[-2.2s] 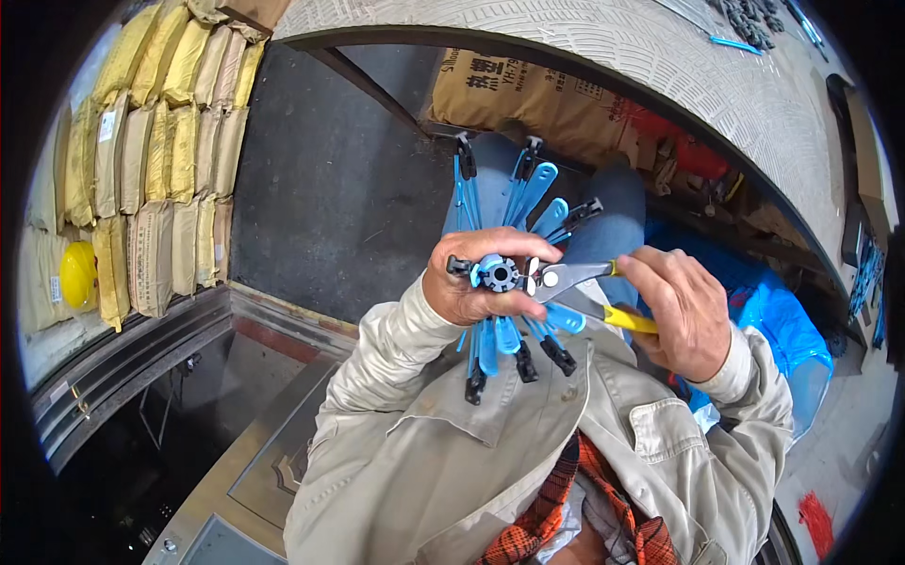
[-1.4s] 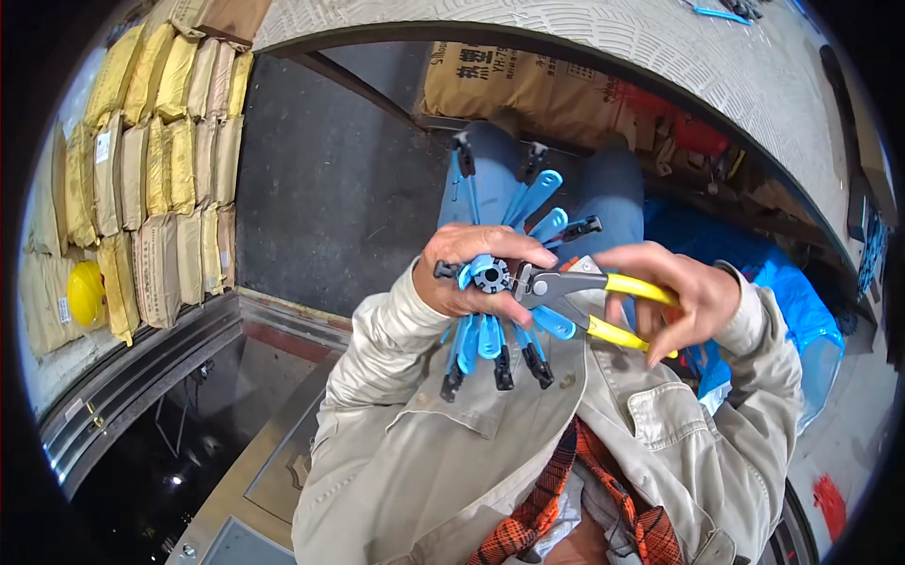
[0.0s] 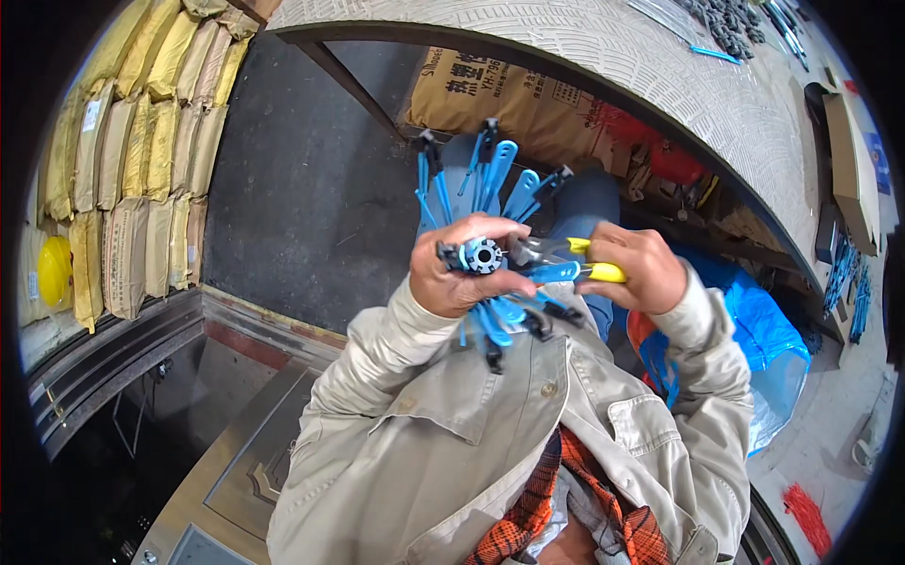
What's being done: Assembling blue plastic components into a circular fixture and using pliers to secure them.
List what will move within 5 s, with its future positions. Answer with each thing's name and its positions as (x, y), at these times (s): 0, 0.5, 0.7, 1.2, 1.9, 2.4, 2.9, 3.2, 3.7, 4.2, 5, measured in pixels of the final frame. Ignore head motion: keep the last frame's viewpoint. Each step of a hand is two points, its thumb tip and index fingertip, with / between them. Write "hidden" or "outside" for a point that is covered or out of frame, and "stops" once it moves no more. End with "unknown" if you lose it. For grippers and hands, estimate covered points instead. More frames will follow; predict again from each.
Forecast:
blue umbrella rib assembly with round hub: (485, 257) (496, 268) (475, 238) (315, 7) outside outside stops
yellow-handled pliers: (568, 260) (597, 265) (582, 250) (709, 120) (729, 122) stops
handful of blue umbrella ribs: hidden hidden hidden hidden hidden hidden hidden (702, 357) (753, 411) (776, 475) hidden
left hand: (536, 300)/(521, 236) (523, 330)/(519, 270) (517, 300)/(508, 236) outside unknown
right hand: (582, 287)/(601, 271) (629, 296)/(637, 267) (595, 290)/(608, 262) (704, 148)/(734, 146) (768, 382)/(766, 379) (693, 361)/(709, 373) (691, 357)/(706, 372) (695, 358)/(702, 369) (738, 403)/(737, 411) (771, 450)/(766, 454) unknown

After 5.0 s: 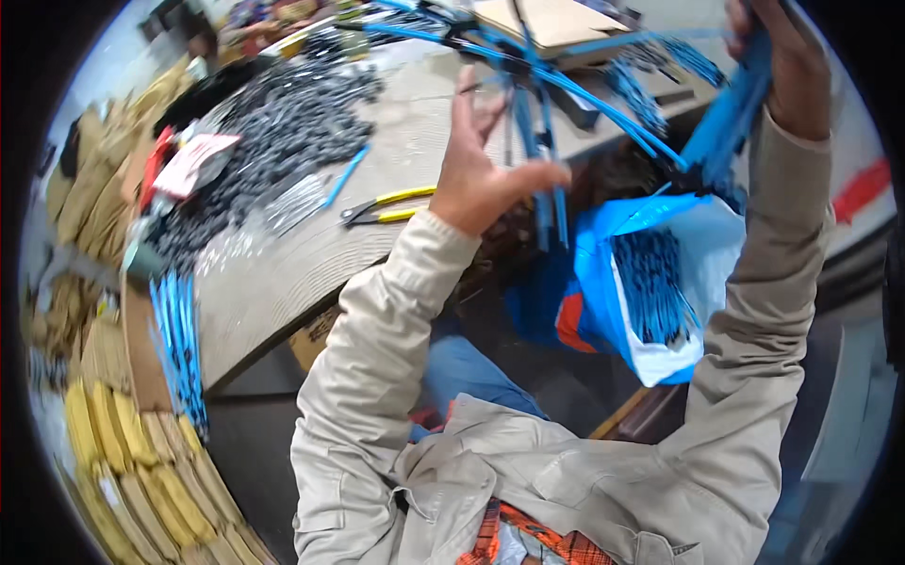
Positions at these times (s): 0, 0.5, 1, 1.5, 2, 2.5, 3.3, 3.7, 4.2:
handful of blue umbrella ribs: (735, 106) (524, 12) (421, 4) (465, 70) (461, 116) (466, 129) (435, 115) stops
bundle of blue umbrella ribs: (516, 68) (332, 130) (251, 89) (389, 154) (372, 152) (369, 146) (368, 292) (337, 340) (342, 337)
left hand: (549, 185)/(475, 77) (232, 116)/(263, 95) (222, 54)/(250, 39) (341, 121)/(353, 123) (343, 130)/(340, 130) (331, 122)/(328, 124) (373, 262)/(371, 242) (285, 316)/(289, 319) (306, 315)/(305, 308)

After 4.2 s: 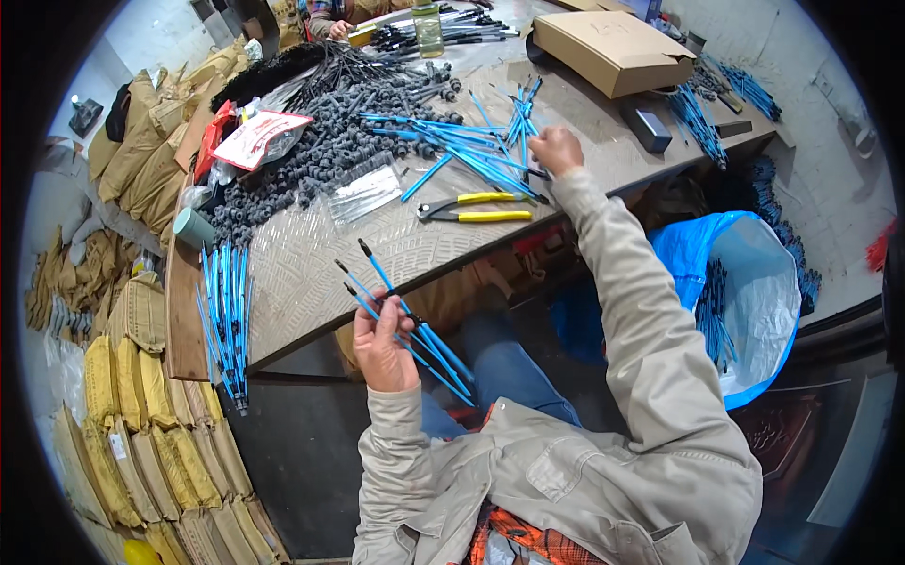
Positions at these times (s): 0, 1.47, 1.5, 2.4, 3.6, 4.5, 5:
bundle of blue umbrella ribs: (413, 328) (425, 374) (426, 372) (415, 356) (366, 344) (355, 352) (383, 357)
blue hinged umbrella rib: hidden hidden hidden hidden hidden (432, 125) (449, 69)
left hand: (379, 301)/(378, 294) (397, 336)/(422, 333) (395, 335)/(419, 332) (373, 314)/(380, 314) (363, 321)/(345, 284) (323, 328)/(324, 310) (367, 333)/(391, 327)
right hand: (528, 143)/(537, 150) (505, 115)/(506, 117) (508, 108)/(507, 110) (494, 186)/(498, 184) (438, 355)/(427, 357) (456, 131)/(459, 132) (457, 92)/(460, 94)

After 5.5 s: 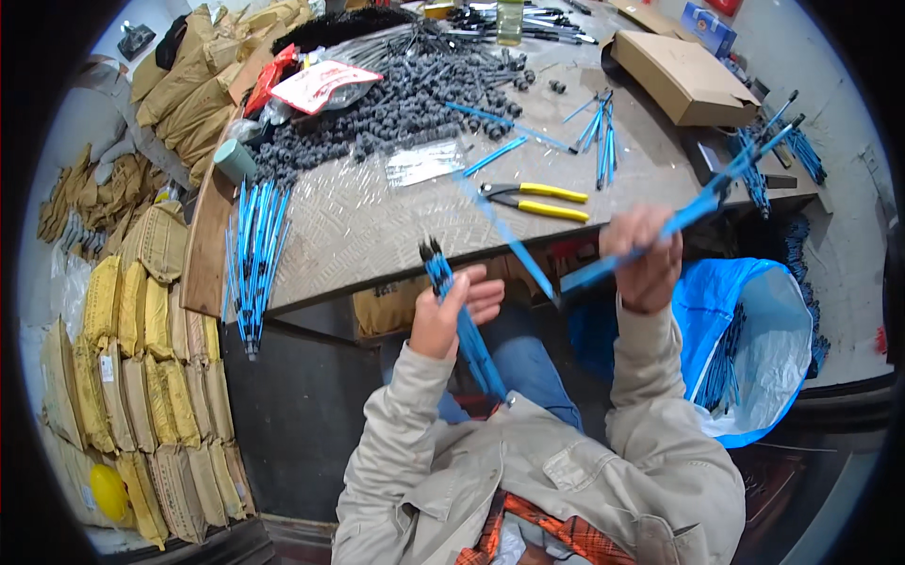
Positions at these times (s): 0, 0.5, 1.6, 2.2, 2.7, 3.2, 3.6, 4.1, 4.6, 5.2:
bundle of blue umbrella ribs: (461, 319) (458, 298) (476, 322) (451, 294) (417, 293) (408, 305) (477, 320) (453, 328) (464, 299) (437, 312)
blue hinged umbrella rib: (679, 219) (503, 284) hidden hidden hidden hidden hidden hidden hidden hidden
blue hinged umbrella rib: hidden hidden (611, 170) (472, 261) hidden hidden hidden hidden hidden hidden
blue hinged umbrella rib: hidden hidden hidden (585, 132) (598, 116) (607, 125) (678, 160) (692, 188) (521, 313) hidden
left hand: (463, 276)/(482, 272) (454, 247)/(465, 241) (476, 289)/(488, 284) (451, 259)/(442, 246) (386, 266)/(366, 250) (380, 276)/(372, 257) (451, 284)/(441, 259) (433, 297)/(428, 279) (439, 261)/(436, 238) (455, 303)/(456, 282)
right hand: (666, 236)/(643, 237) (530, 334)/(522, 349) (613, 167)/(621, 168) (516, 301)/(520, 302) (583, 133)/(590, 144) (607, 146)/(611, 146) (651, 186)/(657, 183) (640, 246)/(654, 243) (526, 349)/(528, 344) (539, 351)/(537, 336)

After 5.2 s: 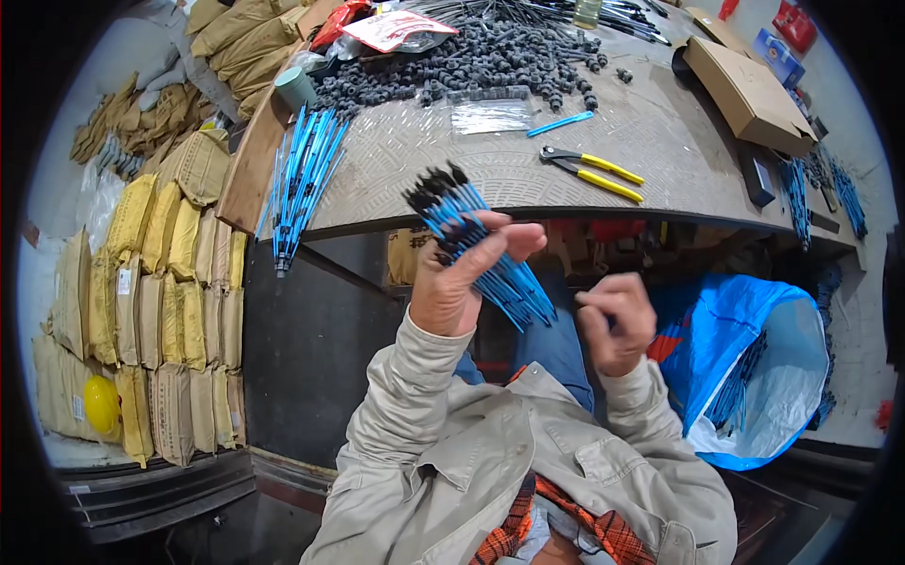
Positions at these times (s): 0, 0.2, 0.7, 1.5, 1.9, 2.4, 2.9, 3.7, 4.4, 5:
bundle of blue umbrella ribs: (484, 247) (507, 258) (538, 266) (559, 287) (590, 287) (598, 284) (607, 313) (564, 275) (497, 260) (433, 270)
blue hinged umbrella rib: hidden hidden hidden hidden (732, 396) (734, 399) (805, 386) (848, 362) (514, 222) hidden
left hand: (503, 241)/(508, 221) (544, 285)/(549, 265) (551, 302)/(558, 287) (515, 268)/(538, 255) (549, 241)/(576, 233) (575, 248)/(591, 236) (604, 307)/(613, 293) (579, 274)/(587, 266) (497, 228)/(501, 219) (460, 298)/(470, 266)
right hand: (573, 314)/(575, 297) (548, 279)/(550, 254) (532, 276)/(528, 270) (818, 313)/(816, 304) (722, 368)/(721, 372) (732, 375)/(735, 379) (788, 400)/(791, 403) (823, 396)/(833, 375) (553, 283)/(552, 264) (584, 164)/(579, 145)

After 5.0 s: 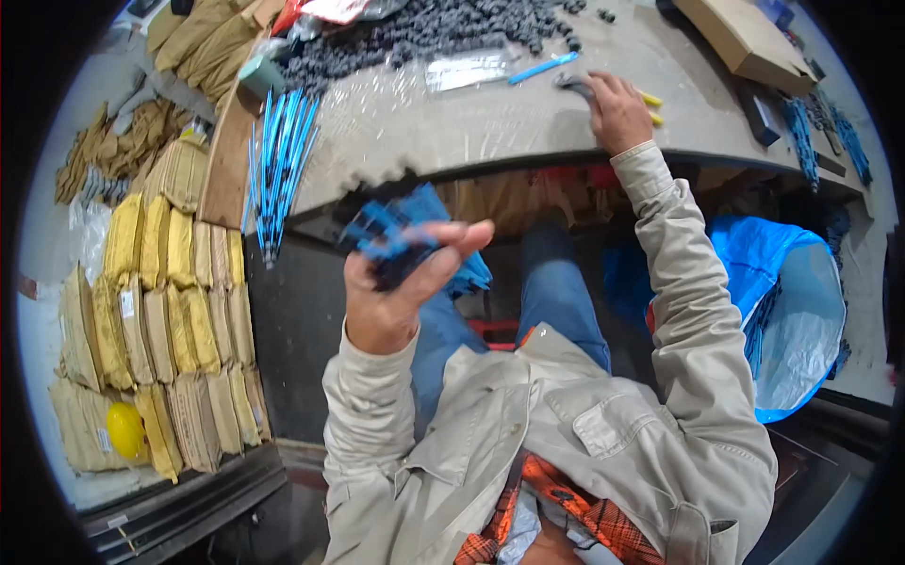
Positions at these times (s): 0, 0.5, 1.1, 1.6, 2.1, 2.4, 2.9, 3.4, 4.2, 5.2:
bundle of blue umbrella ribs: (410, 237) (408, 247) (423, 375) (448, 185) (440, 154) stops
left hand: (444, 264)/(451, 227) (457, 273)/(483, 223) (461, 368)/(499, 323) (479, 219)/(488, 196) (454, 161)/(466, 146) (464, 163)/(474, 149) (463, 164)/(472, 148) (458, 164)/(463, 151) (452, 160)/(462, 145) (419, 151)/(456, 151)
right hand: (571, 106)/(563, 88) (522, 240)/(424, 293) (544, 231)/(438, 259) (479, 58)/(468, 65) (449, 62)/(453, 63) (444, 39)/(446, 42) (499, 127)/(486, 115) (485, 133)/(471, 115) (486, 123)/(475, 108) (472, 120)/(475, 116)

